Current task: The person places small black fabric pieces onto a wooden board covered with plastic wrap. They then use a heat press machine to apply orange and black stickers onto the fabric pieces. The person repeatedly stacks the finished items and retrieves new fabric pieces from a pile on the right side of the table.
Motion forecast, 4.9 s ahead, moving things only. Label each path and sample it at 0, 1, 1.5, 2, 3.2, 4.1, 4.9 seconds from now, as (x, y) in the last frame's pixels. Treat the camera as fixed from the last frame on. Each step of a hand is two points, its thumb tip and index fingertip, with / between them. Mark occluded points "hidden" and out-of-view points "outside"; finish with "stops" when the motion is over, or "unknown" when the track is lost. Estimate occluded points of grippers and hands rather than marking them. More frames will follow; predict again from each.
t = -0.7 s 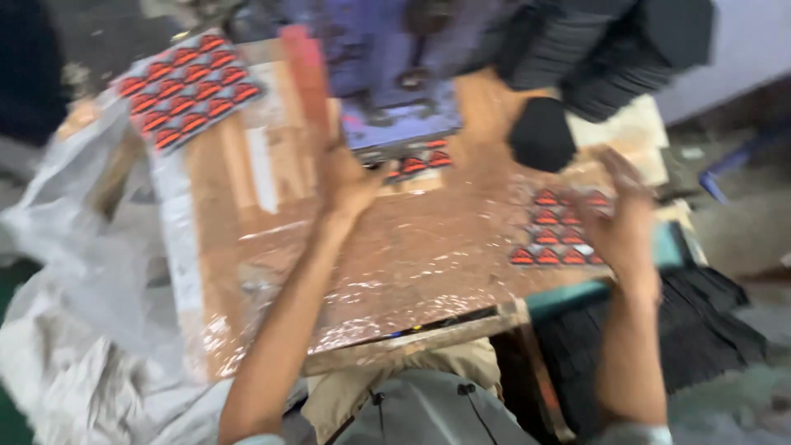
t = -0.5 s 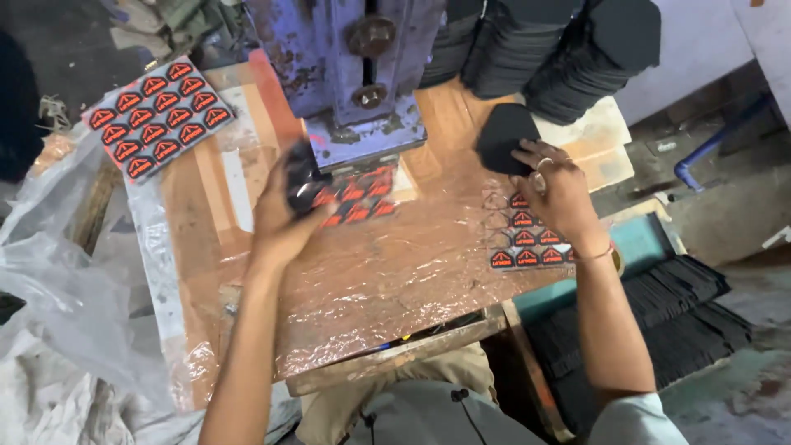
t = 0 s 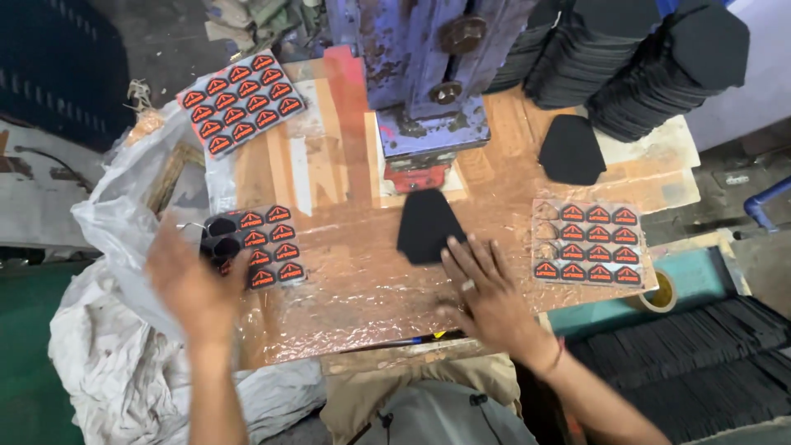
clear sheet of orange and black stickers: (253, 247) (253, 247) (253, 247) (253, 247) (230, 268) (400, 320) (537, 236)
clear sheet of orange and black stickers: (585, 242) (582, 243) (457, 227) (477, 137) (487, 133) stops
black fabric piece: (225, 247) (225, 247) (225, 247) (225, 247) (200, 263) (416, 238) (209, 215)
black fabric piece: (429, 226) (422, 179) (423, 170) (419, 179) stops
left hand: (258, 252)/(203, 219) (412, 224)/(399, 185) (412, 232)/(403, 185) (408, 219)/(397, 184) (223, 273)/(186, 262) (412, 216)/(407, 232) (287, 206)/(263, 176)
right hand: (437, 302)/(445, 248) (536, 241)/(578, 198) (506, 246)/(502, 231) (480, 143)/(481, 129) (514, 218)/(514, 203) (456, 333)/(441, 325) (574, 229)/(587, 213)

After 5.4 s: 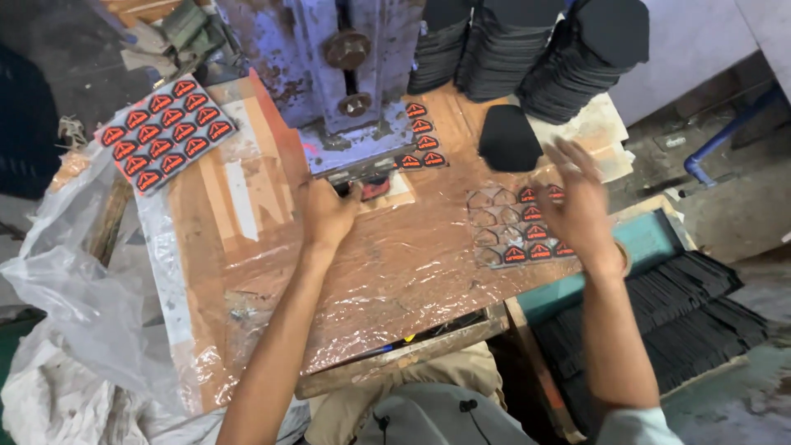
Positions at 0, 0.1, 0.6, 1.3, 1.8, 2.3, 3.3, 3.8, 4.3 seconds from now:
clear sheet of orange and black stickers: (522, 225) (522, 225) (522, 225) (522, 225) (522, 225) (587, 239) (407, 169) (407, 170) (376, 165)
clear sheet of orange and black stickers: (420, 138) (420, 138) (387, 179) (230, 263) (230, 263) (230, 263) (230, 263) (230, 263) (197, 287)
black fabric piece: (367, 187) (371, 186) (357, 196) (196, 299) (196, 299) (196, 299) (196, 299) (196, 299) (149, 326)
black fabric piece: (509, 138) (511, 144) (516, 137) (364, 191) (371, 192) (370, 194) (373, 195) (374, 195) (341, 190)
left hand: (361, 185)/(353, 166) (365, 189)/(351, 164) (356, 201)/(345, 182) (367, 232)/(342, 187) (368, 235)/(354, 200) (365, 238)/(350, 203) (374, 236)/(346, 194) (375, 239)/(346, 197) (175, 327)/(140, 313)
right hand: (542, 185)/(556, 146) (529, 180)/(529, 143) (534, 170)/(529, 166) (387, 238)/(386, 184) (393, 228)/(394, 185) (613, 247)/(618, 249) (418, 160)/(410, 147) (419, 162)/(411, 139) (436, 221)/(434, 206)

